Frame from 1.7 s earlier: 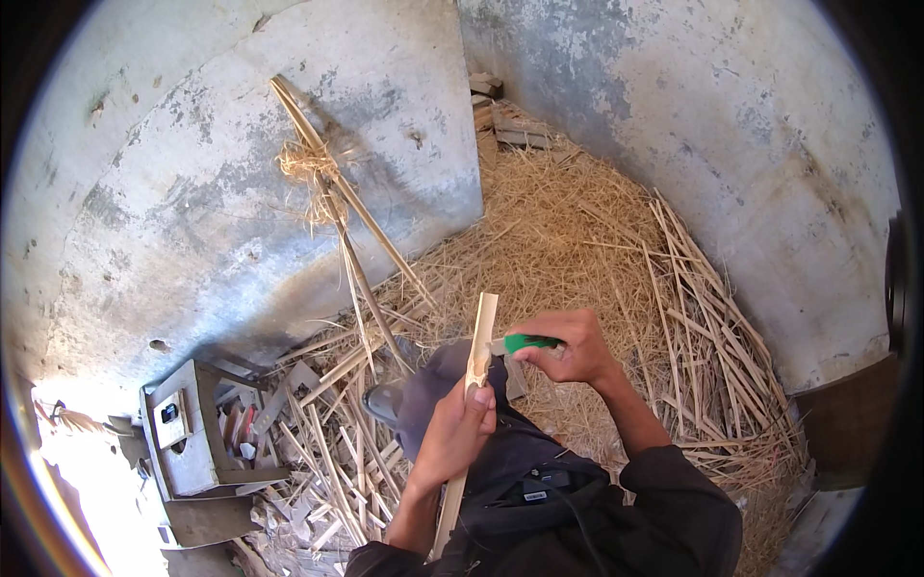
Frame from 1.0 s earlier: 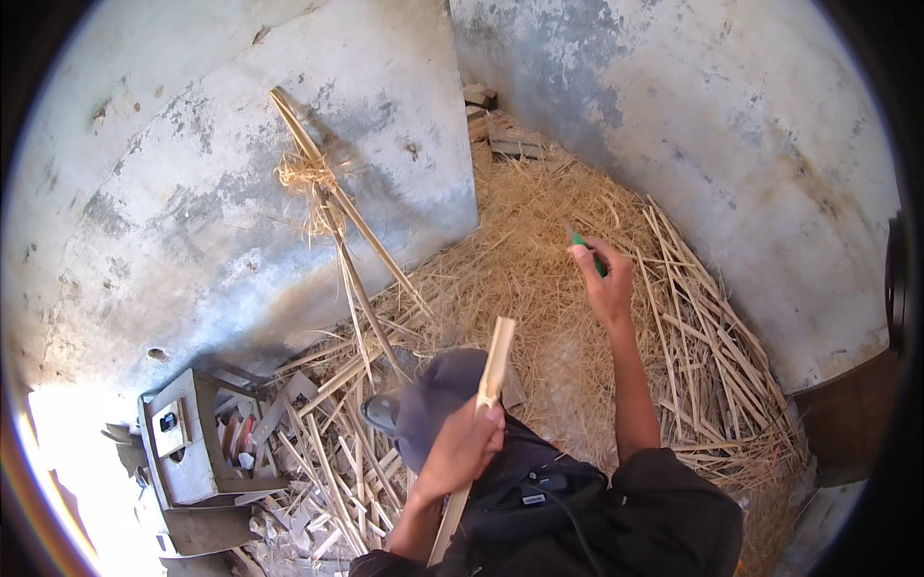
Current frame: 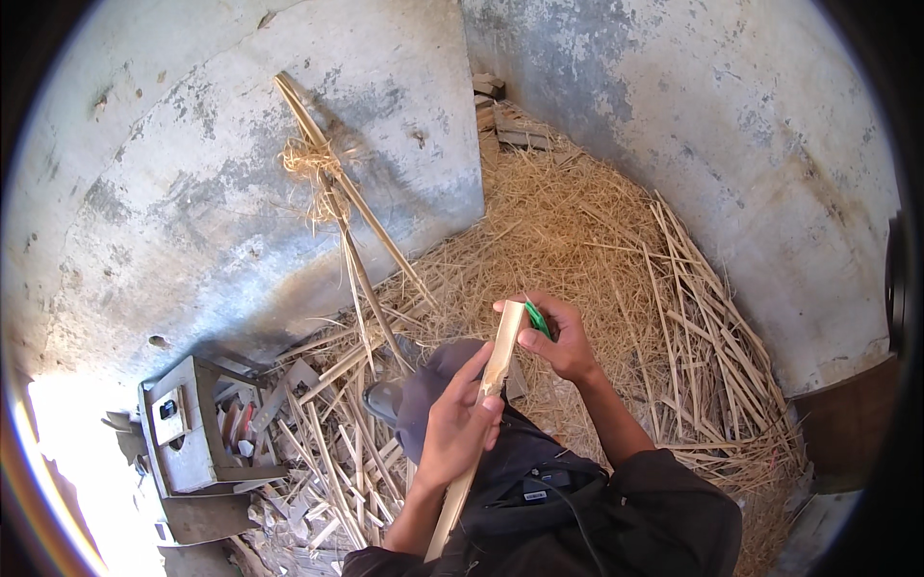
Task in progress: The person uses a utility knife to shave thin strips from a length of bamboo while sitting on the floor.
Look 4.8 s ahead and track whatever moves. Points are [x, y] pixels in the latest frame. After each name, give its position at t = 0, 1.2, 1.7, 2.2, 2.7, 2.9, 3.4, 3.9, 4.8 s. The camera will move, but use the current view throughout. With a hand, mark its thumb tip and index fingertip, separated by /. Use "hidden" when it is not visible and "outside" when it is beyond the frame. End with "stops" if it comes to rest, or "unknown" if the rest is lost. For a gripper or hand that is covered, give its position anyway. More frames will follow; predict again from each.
long split bamboo strip: [465, 473] [459, 482] [459, 489] [462, 491] [460, 493] [459, 496] [460, 499] [518, 417] [457, 497]
green utility knife: [537, 317] [529, 351] [533, 336] [588, 275] [530, 354] [525, 357] [524, 351] [601, 262] [525, 358]
left hand: [496, 400]/[485, 346] [477, 391]/[507, 377] [485, 393]/[502, 378] [494, 405]/[518, 405] [487, 400]/[501, 393] [489, 400]/[503, 393] [489, 396]/[503, 389] [507, 430]/[515, 420] [490, 400]/[497, 390]
right hand: [514, 339]/[503, 306] [521, 369]/[529, 346] [522, 351]/[533, 327] [581, 277]/[575, 277] [519, 372]/[525, 347] [516, 376]/[523, 352] [515, 368]/[521, 342] [581, 259]/[582, 265] [526, 371]/[519, 348]

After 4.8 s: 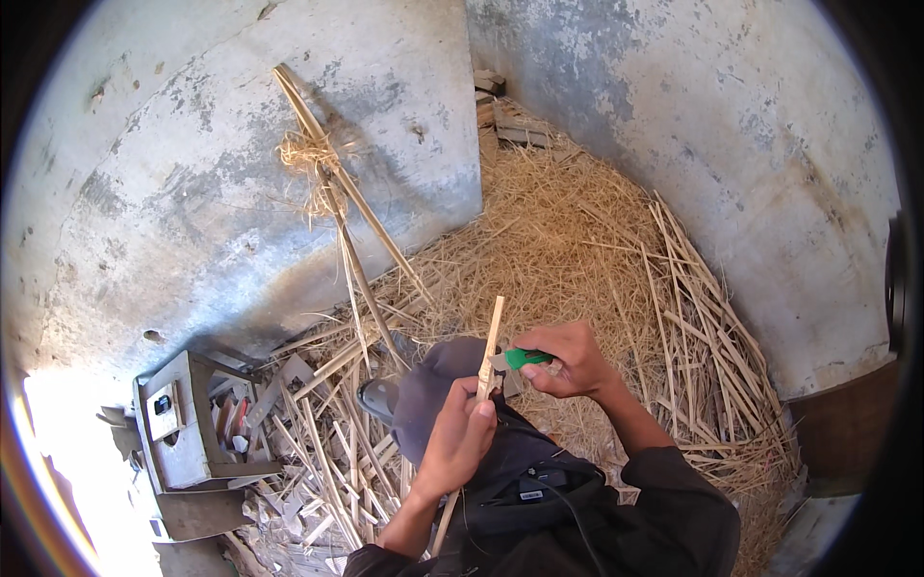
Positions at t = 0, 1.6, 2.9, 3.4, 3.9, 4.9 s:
long split bamboo strip: [453, 498] [460, 495] [457, 508] [464, 441] [454, 435] [467, 317]
green utility knife: [523, 358] [537, 366] [609, 263] [558, 288] [531, 286] [535, 288]
left hand: [487, 400]/[495, 389] [491, 401]/[515, 407] [494, 421]/[517, 427] [469, 382]/[487, 335] [451, 391]/[472, 352] [457, 351]/[456, 325]
right hand: [524, 370]/[517, 348] [537, 377]/[535, 355] [598, 268]/[595, 262] [541, 303]/[507, 267] [495, 309]/[477, 290] [491, 300]/[471, 283]

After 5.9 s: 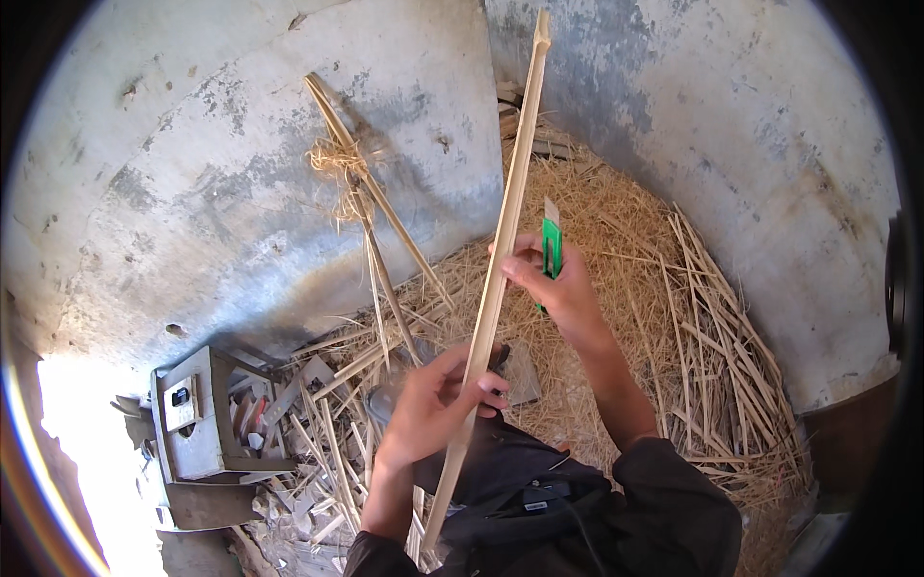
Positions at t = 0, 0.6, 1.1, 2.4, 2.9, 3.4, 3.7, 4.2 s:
long split bamboo strip: [497, 281] [489, 219] [495, 227] [497, 227] [604, 285] [552, 240] [506, 230] [510, 238]
green utility knife: [552, 248] [552, 234] [512, 365] [513, 357] [579, 248] [566, 310] [529, 359] [534, 354]
left hand: [489, 376]/[495, 352] [467, 387]/[478, 397] [479, 385]/[491, 397] [478, 388]/[491, 398] [516, 438]/[519, 444] [495, 409]/[506, 419] [477, 395]/[490, 405] [478, 400]/[491, 410]
right hand: [507, 260]/[499, 243] [541, 238]/[522, 227] [501, 384]/[497, 355] [500, 369]/[506, 342] [564, 252]/[566, 249] [549, 320]/[553, 299] [522, 375]/[522, 349] [525, 369]/[525, 342]

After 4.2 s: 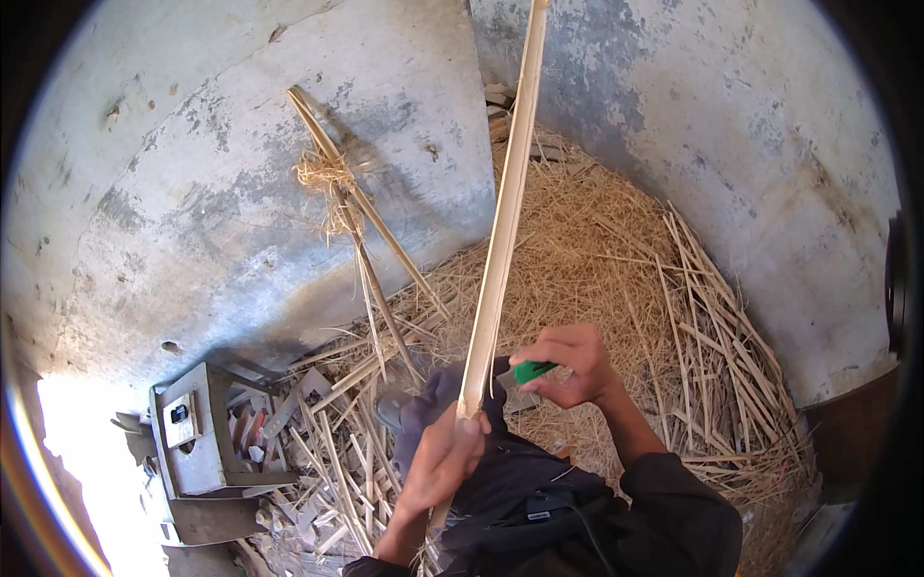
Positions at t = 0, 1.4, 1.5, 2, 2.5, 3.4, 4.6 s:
long split bamboo strip: [501, 252] [521, 281] [520, 279] [514, 284] [535, 288] [474, 234] [492, 241]
green utility knife: [528, 371] [558, 301] [558, 293] [576, 209] [611, 157] [532, 350] [506, 375]
left hand: [473, 419]/[486, 427] [475, 458]/[479, 472] [475, 458]/[478, 473] [474, 470]/[475, 484] [474, 483]/[477, 495] [465, 396]/[480, 414] [497, 412]/[480, 425]
right hand: [520, 386]/[519, 359] [541, 314]/[546, 290] [542, 305]/[548, 283] [559, 212]/[559, 195] [591, 149]/[581, 151] [523, 366]/[517, 342] [497, 391]/[506, 362]

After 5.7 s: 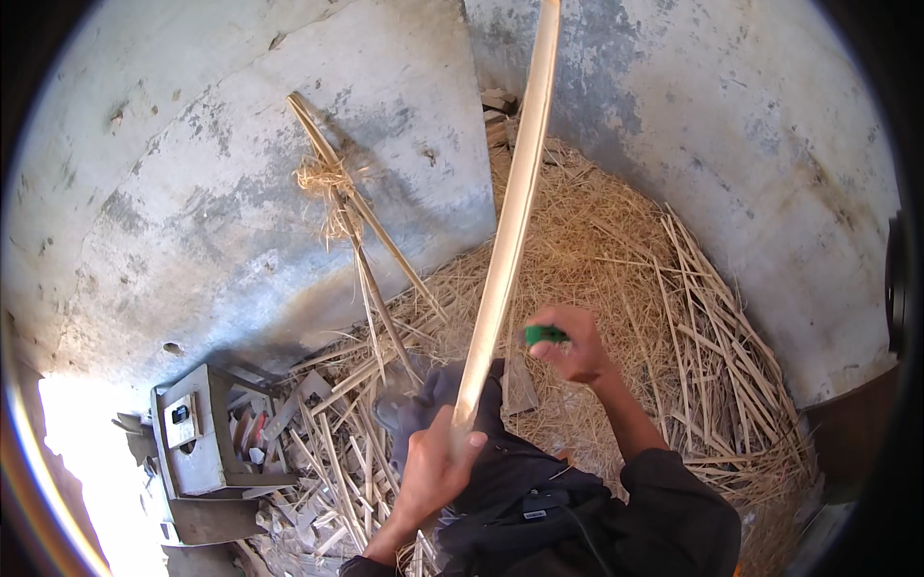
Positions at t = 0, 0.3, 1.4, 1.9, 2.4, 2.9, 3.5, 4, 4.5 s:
long split bamboo strip: [507, 252] [505, 248] [514, 274] [533, 283] [534, 266] [516, 276] [542, 321] [489, 278] [522, 253]
green utility knife: [541, 335] [510, 378] [533, 343] [556, 316] [549, 323] [539, 320] [614, 190] [595, 231] [545, 318]
left hand: [482, 428]/[465, 429] [480, 423]/[469, 422] [487, 435]/[478, 427] [487, 455]/[471, 429] [471, 421]/[465, 414] [466, 440]/[457, 432] [477, 480]/[469, 471] [469, 450]/[443, 428] [491, 404]/[469, 371]
right hand: [525, 350]/[529, 328] [501, 398]/[501, 373] [513, 355]/[518, 334] [535, 324]/[542, 305] [530, 338]/[538, 312] [528, 326]/[530, 308] [602, 188]/[598, 183] [582, 240]/[593, 229] [506, 341]/[500, 320]

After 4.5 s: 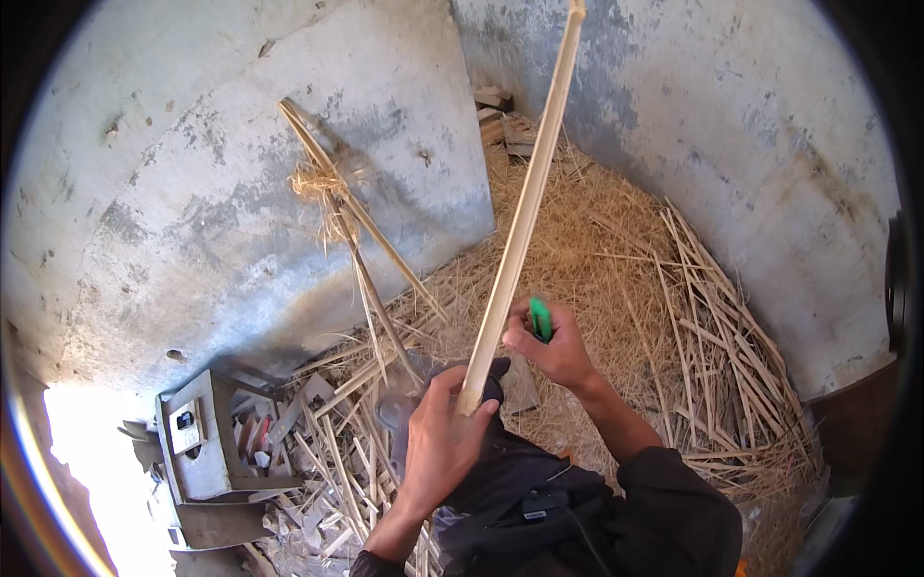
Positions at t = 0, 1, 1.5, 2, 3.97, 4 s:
long split bamboo strip: [515, 252] [504, 236] [496, 236] [491, 243] [531, 312] [525, 304]
green utility knife: [540, 317] [507, 375] [503, 377] [499, 374] [603, 174] [608, 184]
left hand: [487, 405]/[465, 372] [456, 402]/[455, 423] [451, 405]/[449, 429] [448, 413]/[451, 436] [460, 484]/[457, 504] [459, 482]/[455, 502]
right hand: [500, 342]/[495, 321] [493, 396]/[490, 366] [490, 394]/[486, 367] [488, 389]/[488, 365] [602, 169]/[585, 176] [603, 170]/[584, 178]

